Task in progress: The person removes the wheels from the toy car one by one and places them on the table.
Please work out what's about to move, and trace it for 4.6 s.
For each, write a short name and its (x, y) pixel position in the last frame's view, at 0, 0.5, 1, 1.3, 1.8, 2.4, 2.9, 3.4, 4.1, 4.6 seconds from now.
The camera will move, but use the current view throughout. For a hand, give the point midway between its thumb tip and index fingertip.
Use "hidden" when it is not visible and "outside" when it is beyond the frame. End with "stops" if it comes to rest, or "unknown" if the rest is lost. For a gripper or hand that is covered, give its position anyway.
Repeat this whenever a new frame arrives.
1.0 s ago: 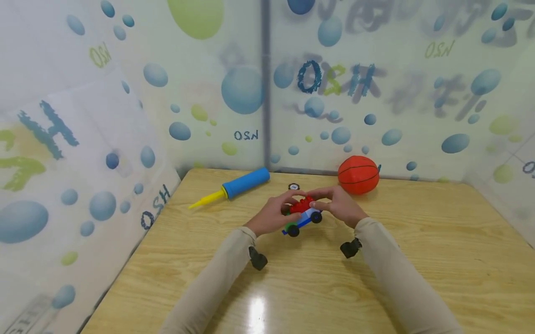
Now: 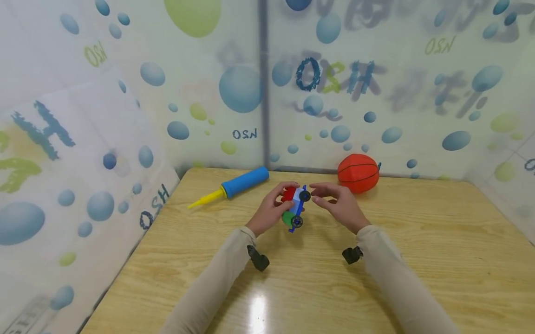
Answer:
colorful toy block truck: (294, 206) (293, 206) (293, 207) (294, 209) (295, 205) (287, 200) stops
small black toy wheel: (297, 222) (296, 223) (296, 226) (296, 227) (297, 221) (290, 217) (286, 217) (286, 219) stops
right hand: (306, 193) (298, 196) (297, 199) (297, 201) (298, 199) (300, 195) (301, 198) (304, 202) stops

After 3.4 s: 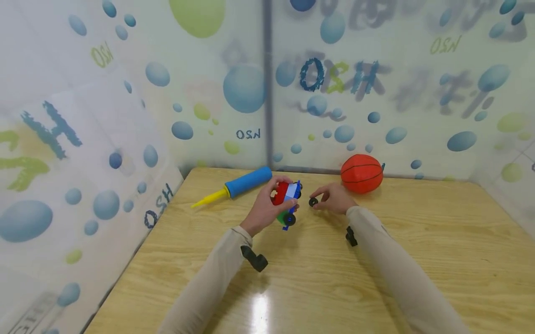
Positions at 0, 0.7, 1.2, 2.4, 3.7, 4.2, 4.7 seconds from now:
small black toy wheel: (289, 219) (290, 220) (293, 220) (297, 219) (308, 212) (322, 211) (327, 205)
right hand: (307, 202) (312, 202) (310, 200) (286, 221) (301, 213) (316, 214) (322, 208)

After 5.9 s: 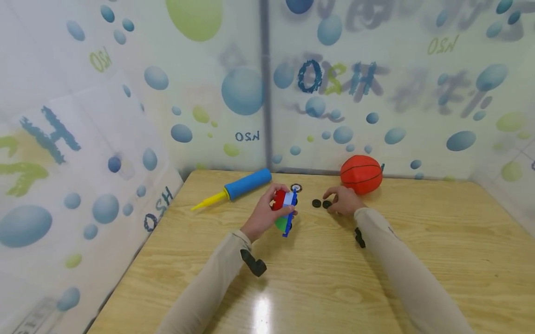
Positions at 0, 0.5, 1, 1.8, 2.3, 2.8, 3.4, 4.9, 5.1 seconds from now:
colorful toy block truck: (285, 210) (288, 208) (288, 208) (292, 202) (291, 196) (296, 195) (301, 210) (296, 231) (296, 228)
small black toy wheel: hidden hidden hidden hidden hidden hidden (286, 216) (290, 245) (288, 241)
left hand: (287, 199) (282, 192) (282, 192) (287, 189) (286, 184) (282, 183) (291, 200) (298, 230) (295, 223)
right hand: (322, 205) (319, 200) (308, 202) (286, 220) (284, 214) (291, 207) (302, 203) (303, 208) (307, 211)

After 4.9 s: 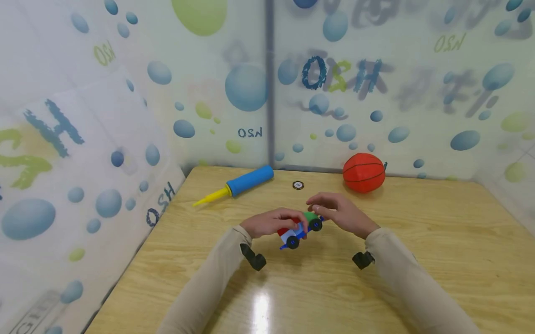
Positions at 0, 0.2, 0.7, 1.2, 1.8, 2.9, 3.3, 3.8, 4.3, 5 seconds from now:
colorful toy block truck: (298, 228) (298, 225) (296, 222) (297, 219) (298, 220) (296, 218) (296, 218) (296, 217) (297, 217) (295, 208)
small black toy wheel: (315, 225) (313, 221) (311, 214) (312, 212) (315, 213) (336, 208) (343, 210) (341, 204) (340, 203) hidden
small black toy wheel: (293, 242) (291, 238) (290, 235) (293, 233) (297, 235) (293, 232) (295, 232) (294, 231) (296, 230) (297, 222)
left hand: (300, 228) (298, 220) (299, 209) (303, 207) (306, 209) (301, 206) (302, 206) (301, 205) (303, 205) (296, 194)
right hand: (305, 206) (309, 208) (312, 212) (307, 211) (307, 213) (330, 211) (337, 212) (337, 206) (336, 205) (325, 202)

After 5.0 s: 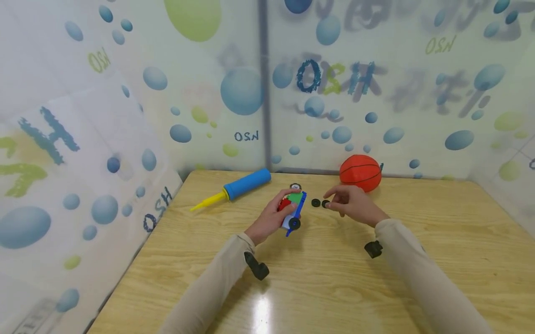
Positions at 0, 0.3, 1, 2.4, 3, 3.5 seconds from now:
colorful toy block truck: (292, 210) (293, 209) (291, 206) (284, 206) (281, 210) (290, 222)
small black toy wheel: (294, 224) (294, 223) (294, 219) (312, 215) (347, 213) (350, 209)
left hand: (293, 197) (292, 195) (292, 193) (287, 192) (281, 197) (290, 216)
right hand: (321, 204) (308, 212) (286, 224) (303, 217) (341, 215) (345, 211)

